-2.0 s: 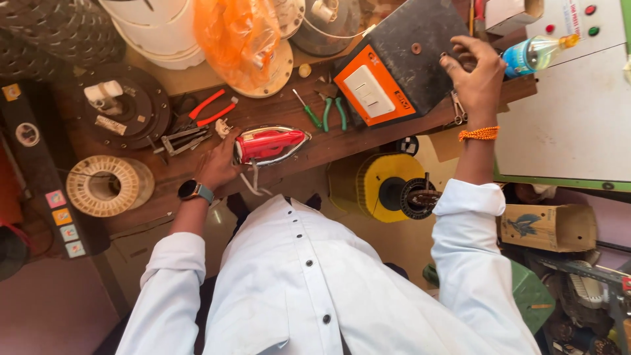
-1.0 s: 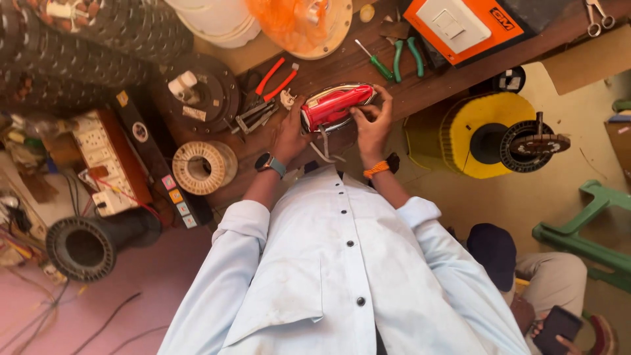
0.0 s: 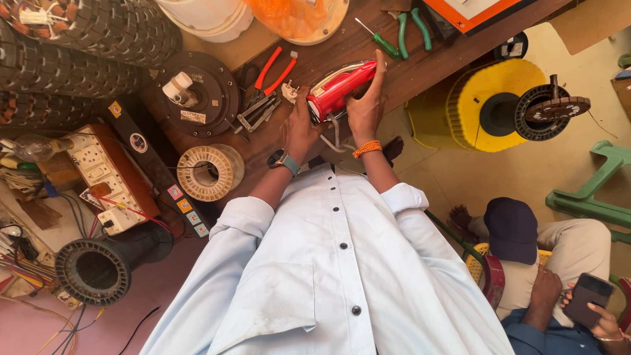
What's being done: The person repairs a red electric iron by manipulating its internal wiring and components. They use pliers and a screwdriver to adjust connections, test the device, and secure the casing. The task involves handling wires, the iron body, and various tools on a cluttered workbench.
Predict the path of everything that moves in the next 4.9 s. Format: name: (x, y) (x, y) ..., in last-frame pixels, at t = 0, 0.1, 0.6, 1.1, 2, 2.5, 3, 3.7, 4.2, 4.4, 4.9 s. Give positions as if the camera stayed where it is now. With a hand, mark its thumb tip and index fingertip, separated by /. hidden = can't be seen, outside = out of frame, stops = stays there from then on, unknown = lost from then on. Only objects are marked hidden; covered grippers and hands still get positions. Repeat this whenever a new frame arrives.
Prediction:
right hand: (346, 87)/(381, 51) (348, 84)/(382, 52) (355, 108)/(349, 96) (356, 109)/(349, 92) (357, 94)/(357, 91) outside unknown

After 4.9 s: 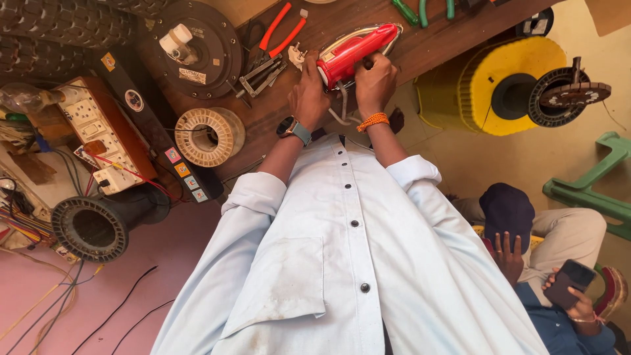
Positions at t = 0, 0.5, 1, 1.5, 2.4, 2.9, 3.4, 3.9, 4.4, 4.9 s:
right hand: (358, 58)/(365, 64) (363, 61)/(364, 57) (350, 56)/(355, 61) (353, 59)/(355, 60) (357, 59)/(359, 65) (353, 62)/(361, 74) (355, 56)/(357, 61) (355, 65)/(357, 69) (416, 42)/(409, 20) (416, 48)/(403, 3)

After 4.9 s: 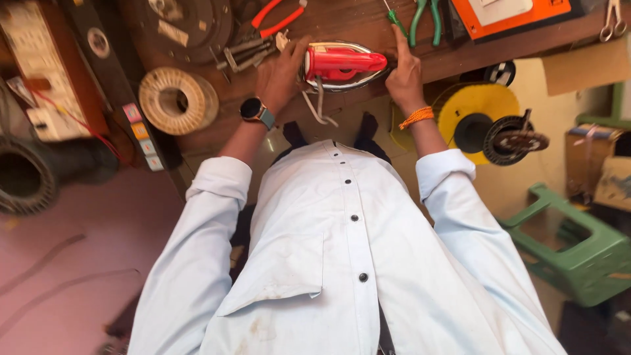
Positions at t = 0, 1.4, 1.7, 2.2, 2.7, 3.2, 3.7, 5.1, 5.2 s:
red electric iron with cord: (344, 65) (334, 58) (341, 47) (347, 36) (335, 43) (324, 53) (323, 55) (338, 41) (338, 42)
left hand: (307, 89)/(305, 38) (319, 85)/(313, 72) (316, 46)/(323, 38) (339, 56)/(317, 34) (316, 54)/(311, 37) (301, 59)/(299, 45) (299, 62)/(299, 42) (329, 70)/(304, 40) (329, 65)/(305, 36)
right hand: (398, 67)/(395, 23) (372, 97)/(360, 58) (361, 119)/(352, 81) (391, 26)/(374, 5) (345, 25)/(323, 22) (331, 36)/(317, 23) (327, 35)/(316, 25) (360, 30)/(342, 16) (356, 27)/(336, 20)

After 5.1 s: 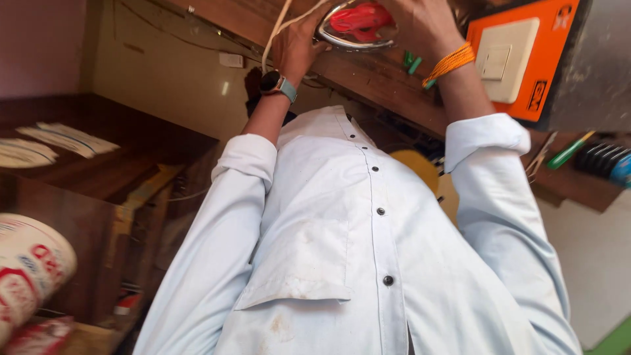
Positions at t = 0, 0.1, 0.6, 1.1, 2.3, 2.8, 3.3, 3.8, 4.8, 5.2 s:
red electric iron with cord: (359, 25) (358, 25) (377, 16) (386, 13) (377, 14) (370, 17) (357, 19) (348, 20) (345, 22) (350, 17)
left hand: (332, 45)/outside (335, 40)/outside (346, 34)/outside unknown
right hand: (382, 31)/(378, 5) (381, 25)/(371, 3) (389, 12)/outside (396, 14)/outside (382, 14)/outside (385, 23)/(387, 5) (352, 57)/(356, 39) (342, 26)/(349, 32) (386, 52)/(392, 42) (332, 53)/(346, 26)

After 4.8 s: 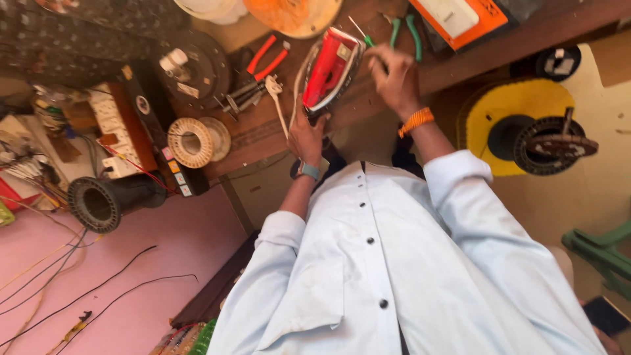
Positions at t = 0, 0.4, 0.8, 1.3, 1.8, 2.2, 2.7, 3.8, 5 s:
left hand: (327, 113)/(296, 93) (327, 104)/(308, 71) (320, 96)/(312, 78) (323, 92)/(307, 67) (325, 121)/(311, 95) (328, 119)/(316, 97) (322, 120)/(308, 98) (317, 118)/(304, 103) (318, 117)/(311, 101)
right hand: (370, 62)/(368, 52) (338, 99)/(331, 75) (331, 98)/(327, 76) (338, 92)/(336, 84) (337, 76)/(342, 73) (339, 76)/(346, 70) (392, 83)/(388, 79) (329, 70)/(331, 75) (339, 85)/(338, 83)

